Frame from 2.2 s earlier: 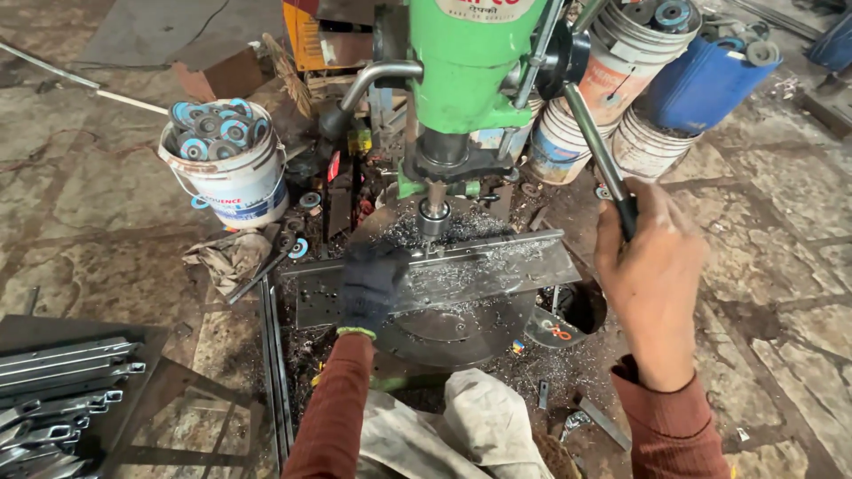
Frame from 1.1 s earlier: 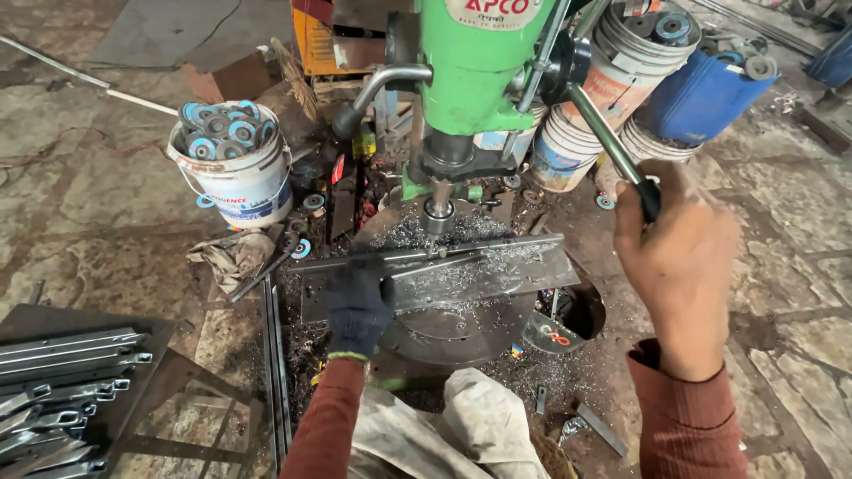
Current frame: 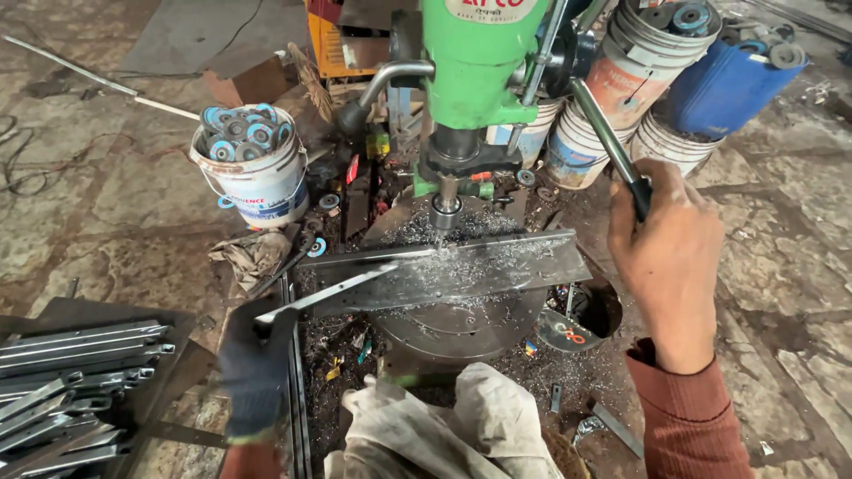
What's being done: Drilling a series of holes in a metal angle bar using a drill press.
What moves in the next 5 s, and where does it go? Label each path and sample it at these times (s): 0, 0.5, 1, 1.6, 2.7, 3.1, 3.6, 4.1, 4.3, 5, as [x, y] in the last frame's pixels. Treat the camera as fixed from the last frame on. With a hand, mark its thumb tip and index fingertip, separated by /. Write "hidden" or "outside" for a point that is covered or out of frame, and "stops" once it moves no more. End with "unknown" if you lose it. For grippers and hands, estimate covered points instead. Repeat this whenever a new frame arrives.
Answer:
drill press feed handle: [606, 137] [607, 141] [612, 138] [609, 144] [613, 147] [612, 148] [594, 161] [620, 141] stops
square steel tube: [328, 291] [360, 285] [372, 283] [382, 264] [394, 263] [397, 260] [398, 263] [396, 274] [397, 287] [399, 259]
left hand: [291, 312]/[274, 302] [411, 296]/[414, 295] [371, 285]/[374, 271] [394, 273]/[384, 243] [408, 273]/[403, 256] [412, 269]/[409, 256] [407, 268]/[406, 257] [415, 280]/[409, 270] [415, 280]/[411, 270] [410, 271]/[411, 258]
right hand: [621, 185]/[637, 169] [624, 189]/[639, 174] [626, 188]/[644, 174] [626, 204]/[644, 185] [628, 203]/[645, 193] [624, 205]/[642, 193] [597, 222]/[615, 202] [640, 191]/[654, 174] [639, 190]/[652, 173] [632, 195]/[644, 181]

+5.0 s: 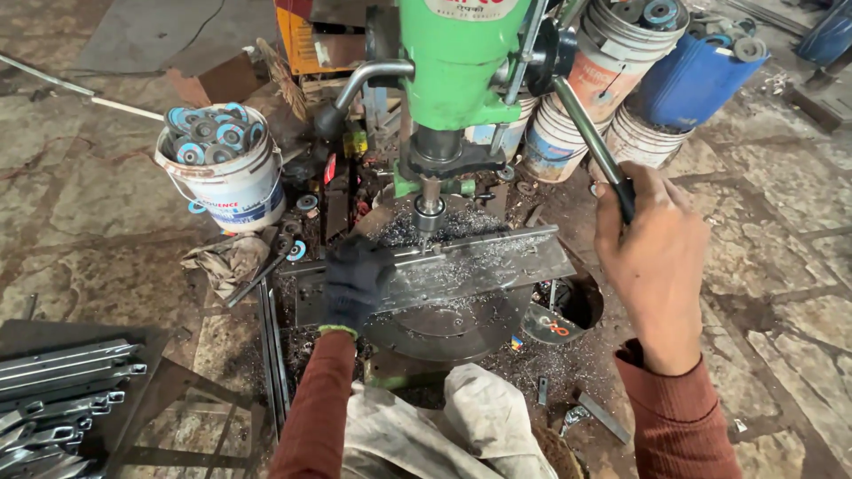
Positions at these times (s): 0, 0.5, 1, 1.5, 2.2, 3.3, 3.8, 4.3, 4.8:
drill press feed handle: [590, 140] [585, 150] [567, 159] [558, 157] [594, 127] hidden hidden hidden [590, 162]
square steel tube: [377, 262] [382, 266] [382, 268] [386, 265] [347, 268] hidden hidden hidden hidden
square steel tube: hidden hidden hidden hidden hidden outside outside outside [356, 300]
left hand: [389, 273]/[390, 261] [391, 275]/[388, 270] [393, 274]/[389, 272] [397, 271]/[395, 266] [367, 298]/[351, 291] outside outside outside [335, 303]/[338, 292]
right hand: [606, 190]/[617, 176] [594, 205]/[613, 184] [568, 218]/[585, 196] [549, 217]/[572, 195] [613, 177]/[633, 158] unknown

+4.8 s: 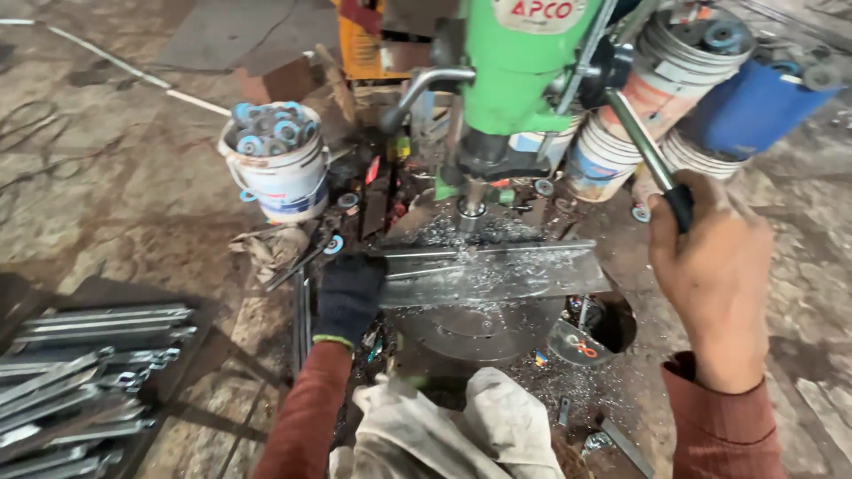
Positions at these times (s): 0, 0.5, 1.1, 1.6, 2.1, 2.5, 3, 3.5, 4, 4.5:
drill press feed handle: [646, 149] [639, 153] [642, 160] [640, 155] [631, 160] [612, 171] [608, 170] [640, 155] [650, 148] [642, 158]
square steel tube: [397, 275] [408, 269] [410, 284] [415, 272] [421, 260] [422, 260] [423, 259] [422, 261] [438, 270] [451, 260]
left hand: [377, 276]/[381, 266] [409, 274]/[410, 256] [413, 284]/[417, 268] [423, 276]/[428, 261] [419, 268]/[422, 259] [419, 273]/[421, 270] [422, 269]/[422, 264] [415, 271]/[414, 258] [426, 279]/[425, 270] [435, 272]/[436, 266]
right hand: [658, 201]/[677, 189] [655, 212]/[671, 196] [655, 216]/[670, 203] [653, 216]/[673, 200] [636, 218]/[657, 216] [606, 224]/[623, 226] [597, 223]/[615, 220] [650, 203]/[665, 203] [660, 193]/[683, 200] [647, 210]/[669, 203]

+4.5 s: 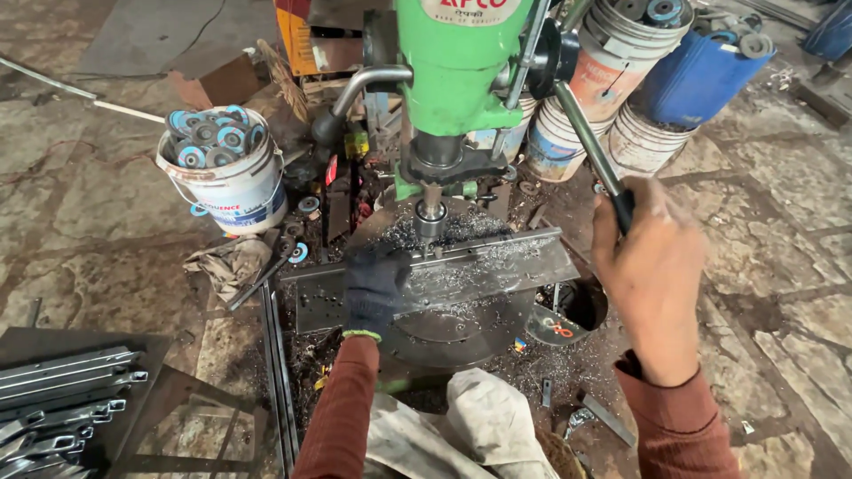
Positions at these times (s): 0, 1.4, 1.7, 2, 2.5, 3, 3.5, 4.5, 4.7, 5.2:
drill press feed handle: [592, 146] [596, 142] [599, 145] [600, 146] [600, 148] [592, 156] [593, 152] [576, 164] [579, 162] [598, 150]
square steel tube: [418, 261] [419, 266] [407, 279] [378, 289] [368, 276] [376, 271] [371, 269] [376, 273] [373, 271] [400, 265]
left hand: [403, 275]/[403, 269] [406, 279]/[402, 270] [394, 287]/[386, 275] [374, 290]/[375, 277] [361, 282]/[354, 269] [360, 276]/[352, 269] [365, 282]/[361, 267] [363, 275]/[356, 262] [364, 280]/[358, 266] [401, 273]/[401, 263]
right hand: [602, 201]/[623, 191] [616, 195]/[632, 181] [613, 197]/[630, 186] [613, 198]/[632, 185] [614, 203]/[630, 184] [598, 216]/[619, 194] [606, 211]/[625, 192] [577, 223]/[597, 204] [583, 221]/[602, 202] [613, 206]/[629, 185]

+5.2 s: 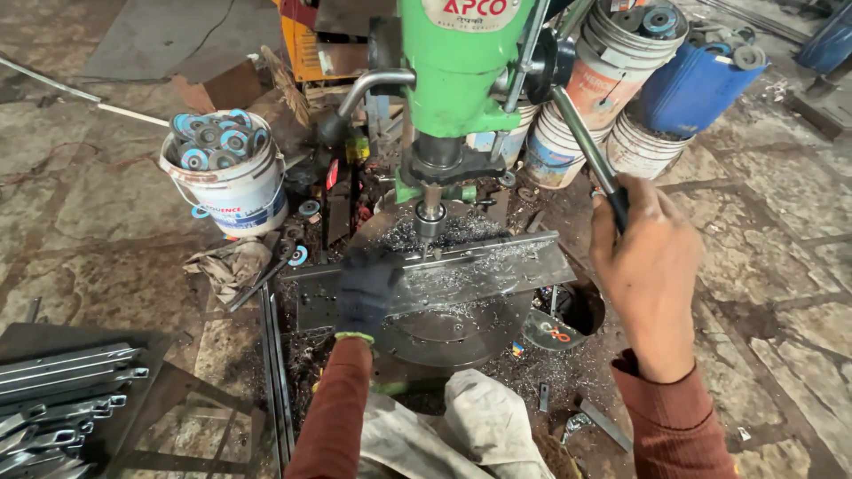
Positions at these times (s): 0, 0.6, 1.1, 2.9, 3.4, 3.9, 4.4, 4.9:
drill press feed handle: [588, 148] [570, 159] [584, 152] [598, 145] [607, 160] [599, 148] [593, 145] [601, 151]
square steel tube: [398, 263] [408, 265] [409, 263] hidden [372, 299] [380, 270] stops
right hand: [603, 202]/[619, 182] [575, 217]/[594, 199] [596, 209]/[614, 189] [611, 193]/[630, 174] [618, 211]/[640, 185] [611, 199]/[629, 181] [619, 198]/[629, 176] [618, 196]/[641, 190]

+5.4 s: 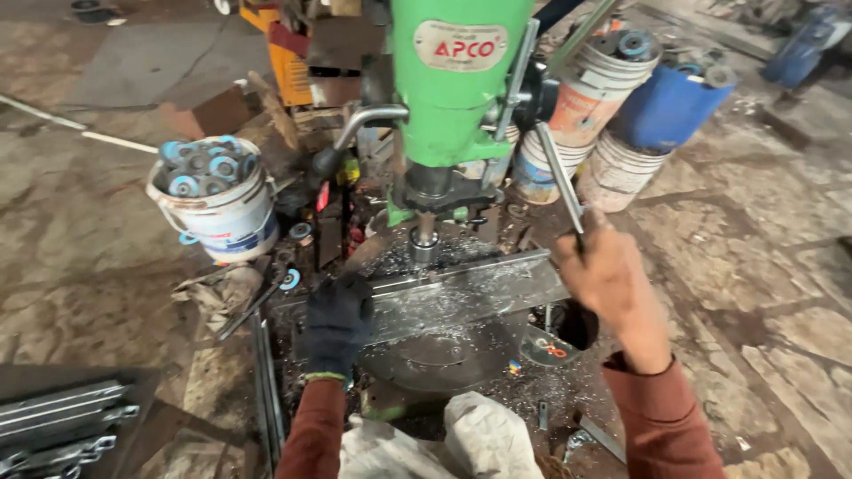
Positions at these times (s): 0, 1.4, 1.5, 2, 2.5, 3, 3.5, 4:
drill press feed handle: [562, 180] [610, 157] [609, 156] [598, 151] [586, 149] [587, 153] [587, 151] [596, 156]
right hand: [564, 238]/[579, 223] [637, 175]/[643, 175] [636, 175]/[643, 174] [622, 173]/[632, 170] [608, 174]/[621, 175] [610, 180]/[619, 176] [613, 180]/[623, 178] [621, 185]/[633, 183]

